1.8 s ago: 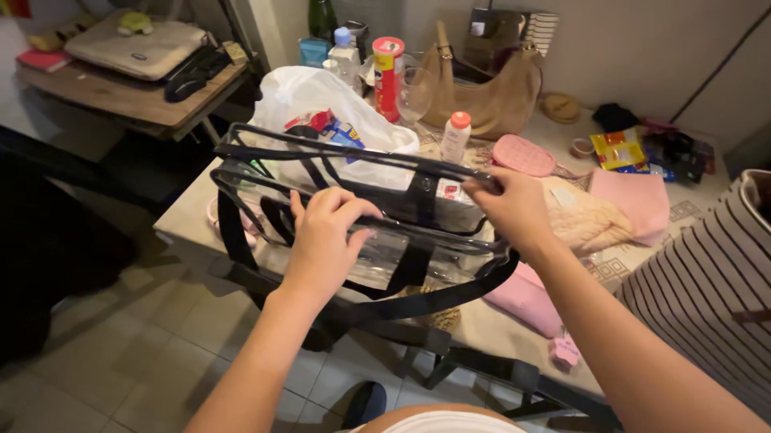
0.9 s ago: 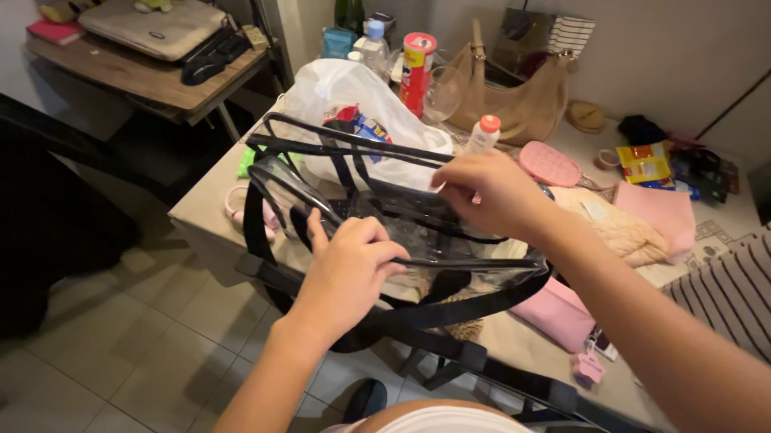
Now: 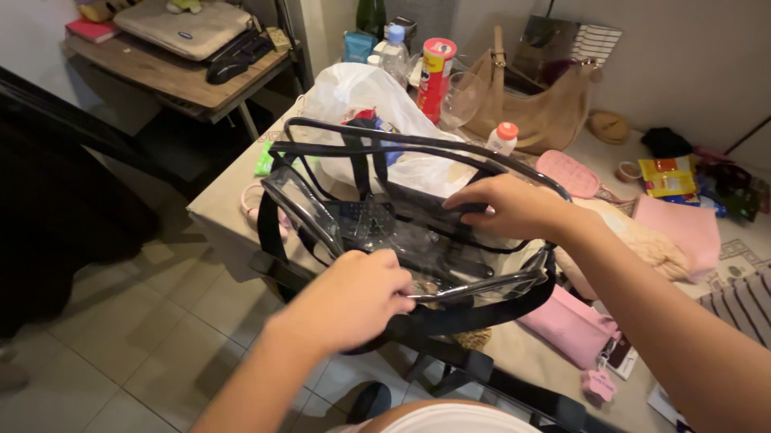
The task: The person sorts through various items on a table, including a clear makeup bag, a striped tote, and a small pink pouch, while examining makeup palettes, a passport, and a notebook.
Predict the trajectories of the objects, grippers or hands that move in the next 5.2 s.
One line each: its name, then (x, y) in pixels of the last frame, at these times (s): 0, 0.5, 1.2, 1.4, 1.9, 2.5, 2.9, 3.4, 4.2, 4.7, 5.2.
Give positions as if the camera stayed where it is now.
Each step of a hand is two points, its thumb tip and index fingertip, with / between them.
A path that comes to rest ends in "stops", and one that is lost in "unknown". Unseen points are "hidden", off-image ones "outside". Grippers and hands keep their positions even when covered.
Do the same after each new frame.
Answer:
clear plastic bag with black straps: (404, 235) (373, 236) (374, 228) (370, 231) (366, 236) (366, 227) (363, 229) (365, 227) (367, 225) (363, 224) (355, 226)
left hand: (410, 307)/(405, 299) (421, 258)/(417, 250) (403, 262)/(412, 259) (408, 259)/(411, 260) (401, 272)/(409, 267) (411, 265)/(424, 247) (408, 256)/(410, 260) (409, 276)/(417, 261) (424, 253)/(427, 251) (426, 249)/(429, 252) (433, 256)/(432, 252)
right hand: (468, 222)/(447, 207) (480, 256)/(472, 220) (488, 241)/(505, 201) (496, 232)/(505, 204) (507, 229)/(506, 209) (510, 232)/(508, 210) (511, 231)/(507, 209) (511, 228)/(510, 203) (512, 228)/(508, 207) (511, 231)/(506, 209) (513, 234)/(508, 214)

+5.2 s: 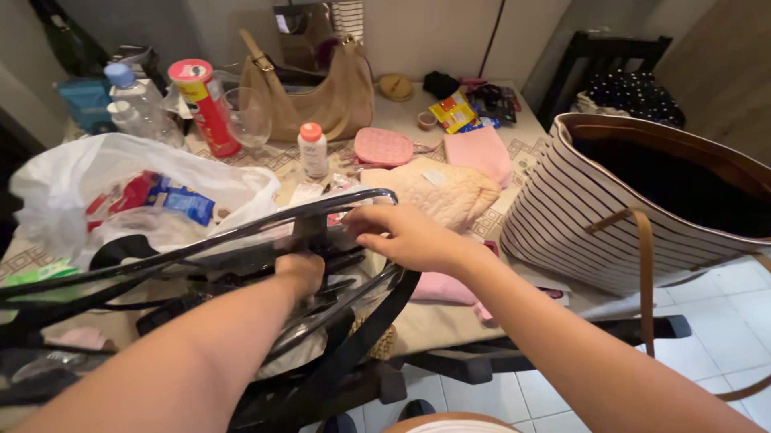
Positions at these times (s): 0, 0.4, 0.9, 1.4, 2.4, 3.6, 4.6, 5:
clear plastic bag with black straps: (205, 313) (204, 313) (212, 309) (232, 326) (254, 315) stops
black pen: hidden hidden hidden hidden (531, 228) hidden (573, 213) (575, 206)
pink pouch with flower keychain: (446, 289) (446, 289) (446, 289) (446, 289) (446, 289) (454, 282) (471, 300) (460, 296)
maroon passport: hidden hidden hidden hidden (525, 280) (475, 260) (514, 225) (508, 208)
white notepad with pink and purple circles: hidden hidden hidden hidden hidden (456, 257) (499, 227) (479, 215)
left hand: (312, 282)/(310, 277) (307, 312)/(302, 297) (306, 316)/(303, 297) (279, 324)/(309, 309) (441, 205)/(475, 200) (461, 315)/(461, 289) (480, 261)/(466, 255) (470, 209)/(478, 206)
right hand: (361, 240)/(348, 223) (361, 242)/(345, 225) (360, 244)/(344, 231) (367, 245)/(350, 237) (491, 226)/(473, 213) (476, 276)/(475, 246) (528, 240)/(539, 224) (514, 233)/(537, 188)

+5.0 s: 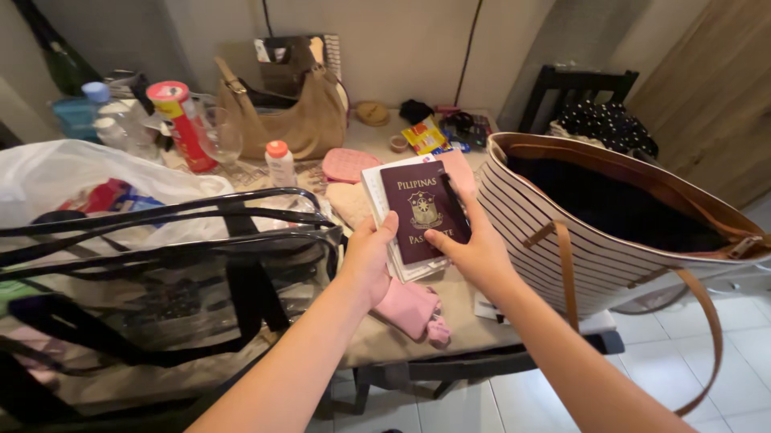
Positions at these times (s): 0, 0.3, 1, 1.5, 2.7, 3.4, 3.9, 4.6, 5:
black pen: (454, 202) (435, 213) (455, 248) (449, 231) (293, 168) (379, 10) (357, 45) (370, 83) (379, 91)
maroon passport: (424, 212) (411, 221) (427, 257) (426, 281) (438, 288) stops
white notepad with pink and purple circles: (400, 219) (389, 227) (332, 131) (307, 116) (268, 151) (273, 217) (281, 212) (268, 238) (247, 251)
left hand: (391, 213)/(403, 211) (378, 211)/(394, 213) (279, 123)/(307, 119) (287, 123)/(293, 110) (251, 180)/(252, 146) (205, 200)/(230, 178) (199, 196)/(232, 178) (182, 221)/(201, 204) (182, 219)/(192, 201)
right hand: (427, 235)/(452, 193) (417, 234)/(437, 225) (429, 259)/(425, 260) (428, 251)/(434, 243) (294, 182)/(306, 167) (360, 56)/(363, 54) (355, 75)/(357, 84) (364, 121)/(365, 122) (371, 125)/(372, 127)

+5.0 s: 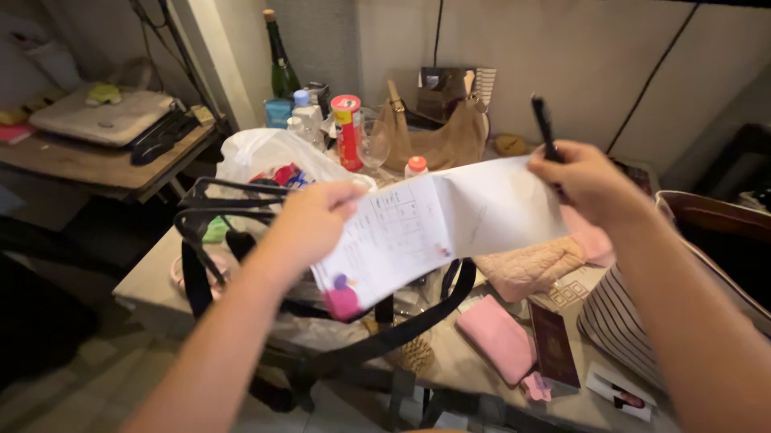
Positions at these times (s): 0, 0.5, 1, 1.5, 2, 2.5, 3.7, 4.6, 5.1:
black pen: (546, 132) (513, 43) (517, 83) (352, 194) (327, 54) (311, 15) (327, 15) (222, 177) (231, 155)
white notepad with pink and purple circles: (385, 247) (453, 262) (397, 298) (264, 193) (188, 210) (198, 189) (260, 193) (244, 201) (248, 198)
written notepad sheets: hidden hidden hidden hidden hidden (258, 61) (275, 103) (223, 128) (225, 121)
left hand: (353, 206)/(362, 194) (433, 218)/(429, 226) (412, 224)/(403, 233) (230, 124)/(230, 136) (160, 131)/(166, 149) (140, 134)/(122, 107) (201, 111)/(227, 129) (179, 120)/(227, 137) (181, 116)/(229, 129)
right hand: (527, 162)/(527, 164) (519, 79)/(522, 81) (515, 119)/(518, 123) (312, 218)/(287, 166) (301, 98)/(305, 102) (255, 75)/(272, 65) (298, 41)/(305, 41) (227, 211)/(202, 119) (231, 169)/(220, 115)

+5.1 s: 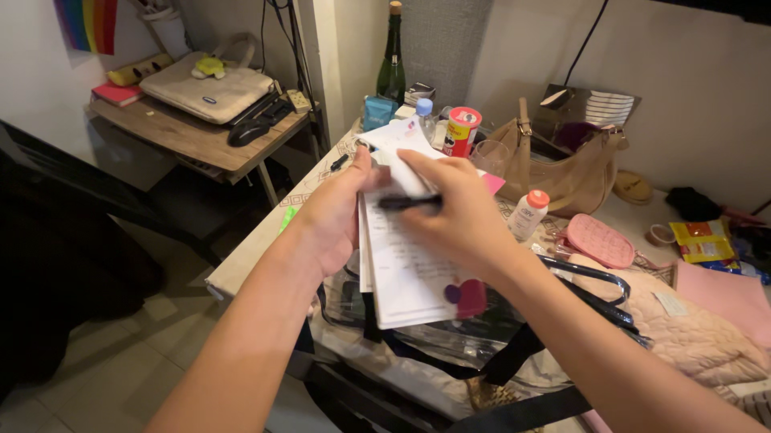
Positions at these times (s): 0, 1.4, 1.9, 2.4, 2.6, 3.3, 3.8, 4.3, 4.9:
black pen: (410, 202) (476, 128) (564, 155) (598, 160) (679, 155) (733, 176) (484, 236) (638, 80) (671, 93)
white notepad with pink and purple circles: (419, 253) (394, 188) (475, 192) (486, 193) (564, 147) (604, 168) (477, 166) (467, 264) (372, 248)
written notepad sheets: (410, 162) (390, 171) (474, 158) (351, 107) (272, 110) (444, 220) hidden hidden hidden
single written notepad sheet: hidden hidden hidden hidden hidden hidden (480, 154) (526, 130) (542, 143)
left hand: (365, 151)/(409, 170) (333, 139)/(294, 107) (514, 226)/(483, 189) (280, 90)/(295, 92) (230, 94)/(232, 89) (432, 231)/(449, 207) (411, 108)/(503, 121) (458, 186)/(521, 223) (343, 208)/(434, 206)
right hand: (408, 218)/(405, 155) (467, 150)/(424, 181) (530, 185)/(488, 189) (538, 193)/(515, 189) (610, 168)/(586, 163) (652, 185)/(635, 172) (496, 238)/(489, 175) (578, 103)/(572, 112) (607, 117)/(596, 128)

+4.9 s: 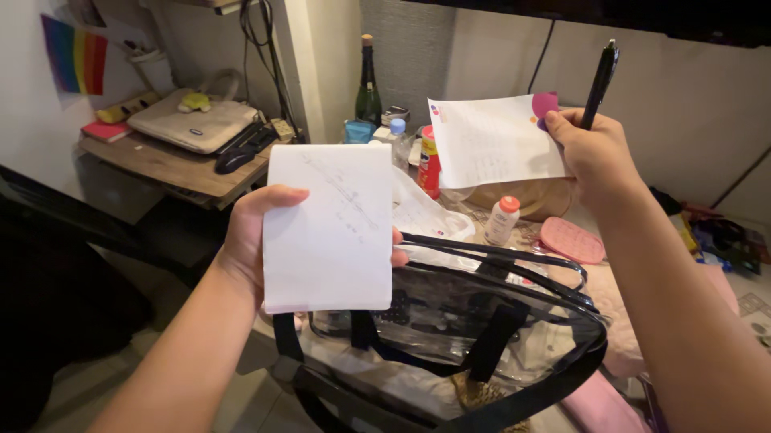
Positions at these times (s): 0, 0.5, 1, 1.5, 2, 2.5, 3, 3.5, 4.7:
black pen: (599, 87) (548, 86) (477, 111) (421, 171) (455, 137) (514, 161) (542, 173) (579, 156) (636, 92)
white notepad with pink and purple circles: (329, 229) (308, 224) (283, 243) (325, 225) (337, 207) (422, 195) (455, 207) (468, 189) (511, 160)
single written notepad sheet: (496, 140) (456, 131) (433, 163) (425, 202) hidden hidden hidden hidden hidden
left hand: (297, 191)/(386, 193) (264, 201)/(296, 199) (252, 222)/(268, 216) (300, 196)/(312, 197) (318, 189)/(327, 180) (407, 196)/(351, 165) (408, 181)/(390, 178) (257, 132)/(332, 143) (438, 118)/(440, 127)
right hand: (548, 112)/(541, 122) (506, 108)/(502, 119) (469, 139)/(473, 133) (429, 188)/(429, 182) (447, 167)/(434, 169) (476, 190)/(476, 185) (506, 195)/(502, 191) (541, 182)/(533, 173) (590, 128)/(592, 119)

